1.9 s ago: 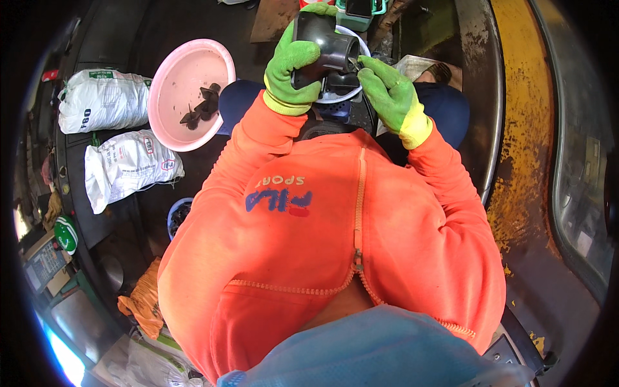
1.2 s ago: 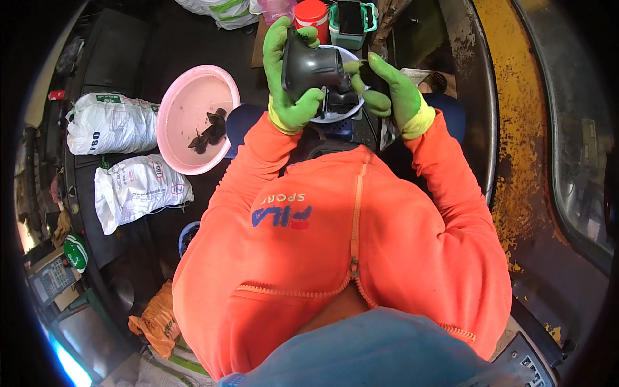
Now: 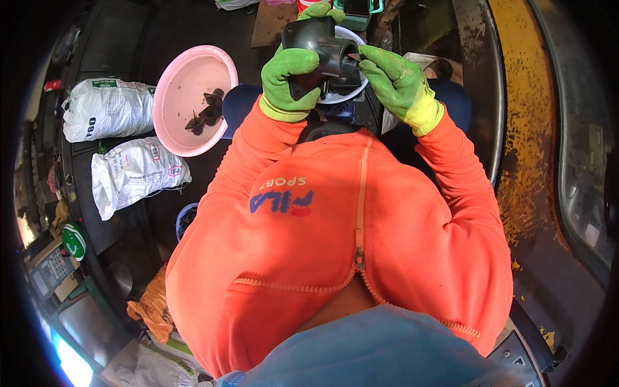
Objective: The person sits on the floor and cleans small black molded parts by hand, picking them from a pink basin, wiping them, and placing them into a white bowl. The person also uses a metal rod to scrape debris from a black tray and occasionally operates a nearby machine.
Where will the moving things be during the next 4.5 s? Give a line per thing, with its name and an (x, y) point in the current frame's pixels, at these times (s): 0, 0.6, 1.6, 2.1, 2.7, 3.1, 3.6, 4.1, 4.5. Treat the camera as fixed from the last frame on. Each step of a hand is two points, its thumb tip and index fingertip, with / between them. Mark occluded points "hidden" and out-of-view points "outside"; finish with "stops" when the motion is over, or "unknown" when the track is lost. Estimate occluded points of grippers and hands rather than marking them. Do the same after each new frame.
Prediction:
small black-handled trimming knife: (359, 59) (355, 60) (398, 26) (392, 38) (385, 52) (378, 50) (369, 48) (359, 45) (350, 48)
left hand: (306, 55)/(325, 8) (314, 61)/outside (281, 32)/(317, 6) (314, 54)/(312, 12) (291, 37)/(319, 14) (316, 49)/(332, 21) (310, 44)/(328, 21) (293, 41)/(328, 19) (291, 36)/(338, 26)
right hand: (360, 70)/(354, 53) (355, 76)/(349, 60) (385, 24)/(371, 16) (360, 77)/(344, 51) (388, 59)/(381, 47) (377, 72)/(359, 51) (377, 72)/(361, 52) (369, 56)/(362, 45) (374, 61)/(363, 41)

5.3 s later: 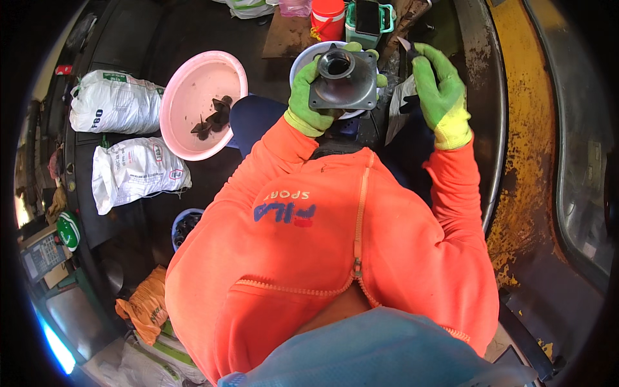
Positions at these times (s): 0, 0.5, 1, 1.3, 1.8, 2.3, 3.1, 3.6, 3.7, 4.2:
black plastic horn-shaped part: (343, 79) (279, 43) (204, 123) (256, 197) (211, 232) (207, 229) hidden hidden hidden hidden
black plastic horn-shaped part: hidden hidden hidden hidden hidden hidden (319, 73) (324, 60) (339, 54) (367, 57)
small black-handled trimming knife: (412, 54) (397, 69) (403, 64) (406, 72) (415, 72) (408, 81) (403, 74) (389, 58) (381, 57) hidden
left hand: (313, 55)/(355, 47) (285, 78)/(302, 73) (202, 133)/(196, 129) (260, 206)/(255, 202) (224, 238)/(222, 243) (246, 228)/(246, 226) (311, 78)/(305, 69) (325, 69)/(308, 56) (340, 66)/(321, 48) (372, 68)/(363, 34)
right hand: (415, 62)/(414, 49) (402, 72)/(396, 69) (394, 46)/(384, 51) (394, 44)/(383, 51) (400, 48)/(393, 55) (394, 55)/(386, 61) (404, 55)/(392, 51) (375, 57)/(379, 54) (367, 55)/(373, 50) (377, 56)/(364, 53)

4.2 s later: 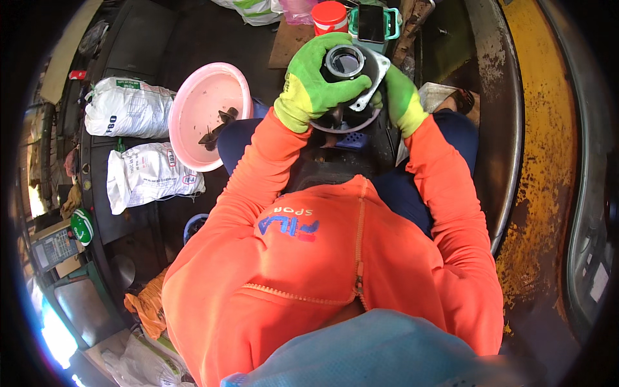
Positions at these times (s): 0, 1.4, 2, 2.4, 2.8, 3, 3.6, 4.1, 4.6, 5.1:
black plastic horn-shaped part: (356, 72) (368, 81) (362, 97) (352, 135) (364, 87) (367, 89) (356, 122) (370, 78) (367, 107) (351, 108)
left hand: (362, 84)/(350, 45) (360, 104)/(376, 60) (376, 112)/(376, 79) (340, 165)/(370, 138) (384, 96)/(369, 60) (385, 101)/(372, 65) (360, 145)/(380, 117) (379, 99)/(376, 54) (382, 122)/(382, 89) (356, 133)/(372, 100)
right hand: (373, 67)/(361, 65) (344, 105)/(347, 63) (347, 120)/(340, 84) (351, 130)/(344, 97) (350, 93)/(355, 60) (356, 100)/(355, 64) (347, 153)/(335, 112) (354, 94)/(356, 65) (348, 130)/(343, 91) (372, 109)/(358, 98)

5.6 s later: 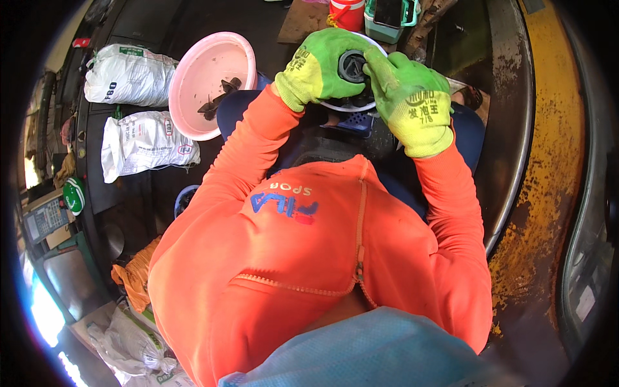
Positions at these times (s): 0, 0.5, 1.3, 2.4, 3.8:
black plastic horn-shaped part: (350, 70) (351, 85) (352, 91) (348, 88) (343, 74)
left hand: (360, 81)/(369, 52) (356, 106)/(375, 74) (355, 114)/(384, 78) (353, 110)/(380, 79) (346, 92)/(363, 59)
right hand: (373, 74)/(369, 55) (384, 87)/(363, 70) (376, 96)/(356, 78) (374, 91)/(351, 73) (405, 66)/(394, 43)

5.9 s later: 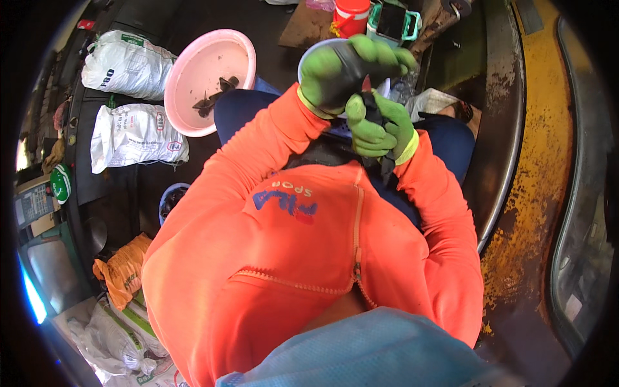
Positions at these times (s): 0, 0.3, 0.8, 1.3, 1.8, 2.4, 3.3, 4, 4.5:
black plastic horn-shaped part: (348, 74) (317, 38) (377, 66) (333, 74) (331, 67) (342, 52) (356, 75) (330, 67) (332, 54)
small black-handled trimming knife: (372, 108) (408, 83) (391, 75) (374, 68) (367, 71) (369, 76) (402, 72) (366, 69) (363, 74)
left hand: (337, 68)/(382, 54) (353, 47)/(353, 27) (329, 43)/(359, 39) (312, 41)/(354, 44) (317, 45)/(349, 35) (340, 65)/(348, 14) (344, 109)/(346, 24) (318, 59)/(342, 36) (323, 61)/(344, 19)
right hand: (375, 89)/(358, 114) (420, 61)/(393, 62) (396, 68)/(386, 59) (382, 74)/(373, 61) (371, 81)/(367, 63) (370, 79)/(359, 70) (384, 75)/(374, 60) (370, 78)/(366, 62) (365, 83)/(363, 67)

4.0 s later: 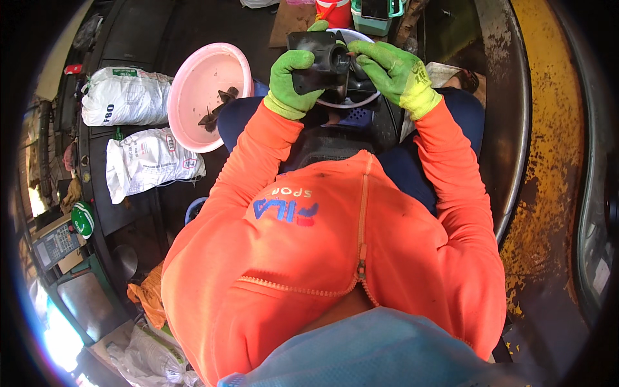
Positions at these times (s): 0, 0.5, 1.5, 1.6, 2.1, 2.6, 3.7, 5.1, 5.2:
black plastic horn-shaped part: (318, 61) (314, 49) (328, 48) (327, 46) (228, 52) (245, 192) hidden hidden hidden
small black-handled trimming knife: (355, 56) (353, 62) (368, 82) (382, 68) (354, 70) (365, 72) (385, 31) (379, 27) (373, 29)
left hand: (304, 57)/(324, 28) (305, 59)/(318, 10) (346, 71)/(318, 14) (337, 60)/(308, 7) (198, 59)/(209, 37) (248, 194)/(249, 197) (250, 187)/(252, 188) (342, 57)/(317, 9) (343, 56)/(328, 6)
right hand: (362, 64)/(353, 49) (356, 70)/(351, 54) (369, 64)/(340, 76) (383, 51)/(353, 58) (346, 76)/(354, 66) (356, 81)/(365, 69) (379, 41)/(376, 28) (361, 30)/(356, 34) (358, 35)/(351, 39)

